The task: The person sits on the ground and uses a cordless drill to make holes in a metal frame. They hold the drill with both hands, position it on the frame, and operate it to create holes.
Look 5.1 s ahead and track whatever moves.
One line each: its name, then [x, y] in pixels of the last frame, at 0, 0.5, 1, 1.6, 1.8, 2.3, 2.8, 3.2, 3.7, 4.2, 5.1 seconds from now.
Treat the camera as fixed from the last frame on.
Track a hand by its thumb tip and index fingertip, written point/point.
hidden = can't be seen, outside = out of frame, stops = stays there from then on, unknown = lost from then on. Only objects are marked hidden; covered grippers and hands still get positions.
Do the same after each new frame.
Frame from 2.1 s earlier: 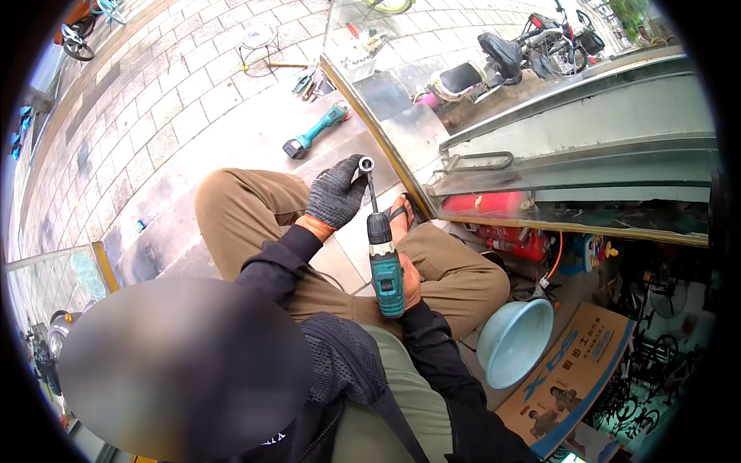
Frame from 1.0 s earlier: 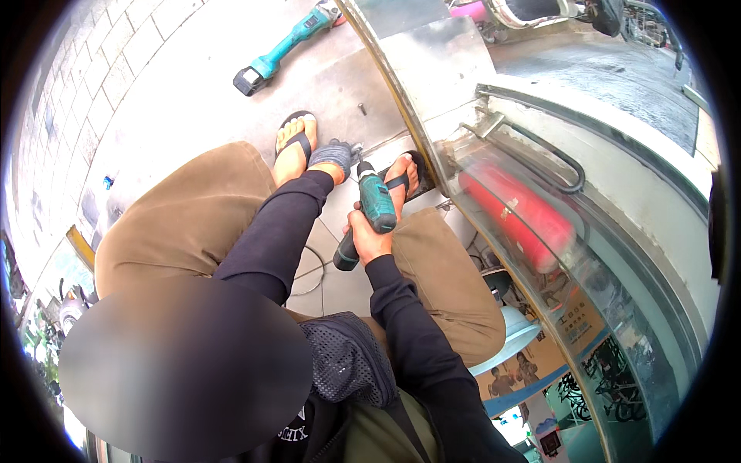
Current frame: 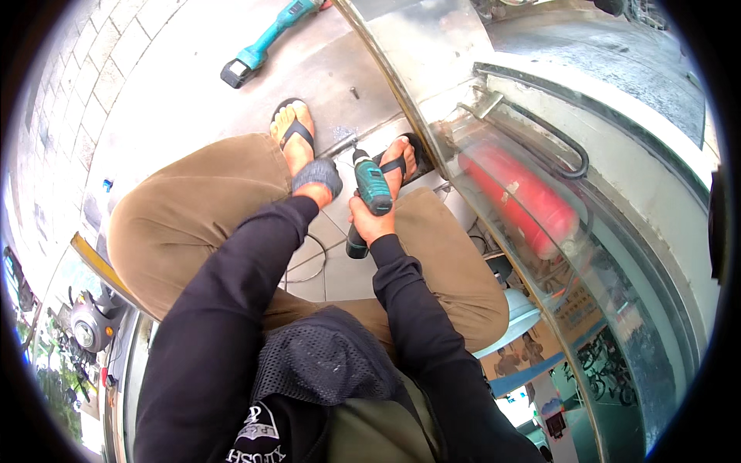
teal cordless drill: [372, 186] [367, 182] [369, 182] [360, 181] [369, 179] [362, 172] [367, 176] [375, 170] [368, 173] stops
left hand: [332, 172]/[330, 172] [360, 207]/[344, 177] [391, 201]/[358, 167] [378, 191]/[349, 160] [389, 195]/[360, 161] [380, 183]/[365, 159] [385, 186]/[361, 158] [403, 180]/[382, 158] [389, 184]/[368, 156] [386, 181]/[365, 159] [383, 181]/[365, 159]
right hand: [353, 199]/[356, 195] [351, 190]/[357, 181] [347, 190]/[357, 183] [343, 184]/[356, 174] [347, 194]/[358, 183] [345, 199]/[359, 184] [358, 204]/[372, 189] [365, 199]/[379, 187] [353, 202]/[369, 191] stops

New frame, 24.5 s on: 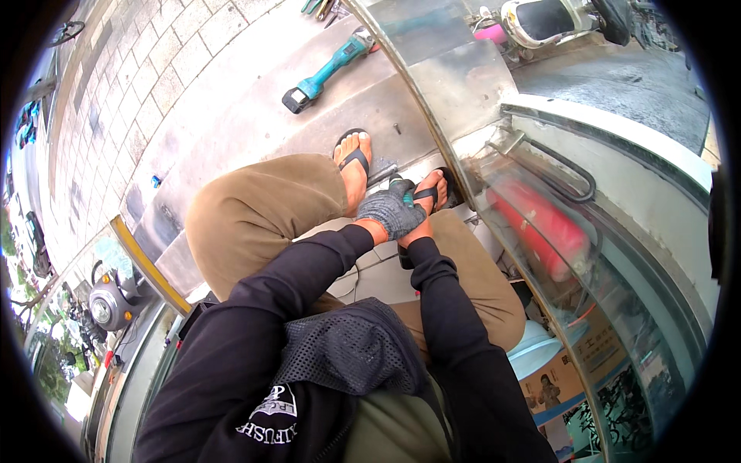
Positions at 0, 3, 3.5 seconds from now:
right hand: [387, 214]/[405, 194] [390, 220]/[398, 208] [391, 220]/[400, 208]

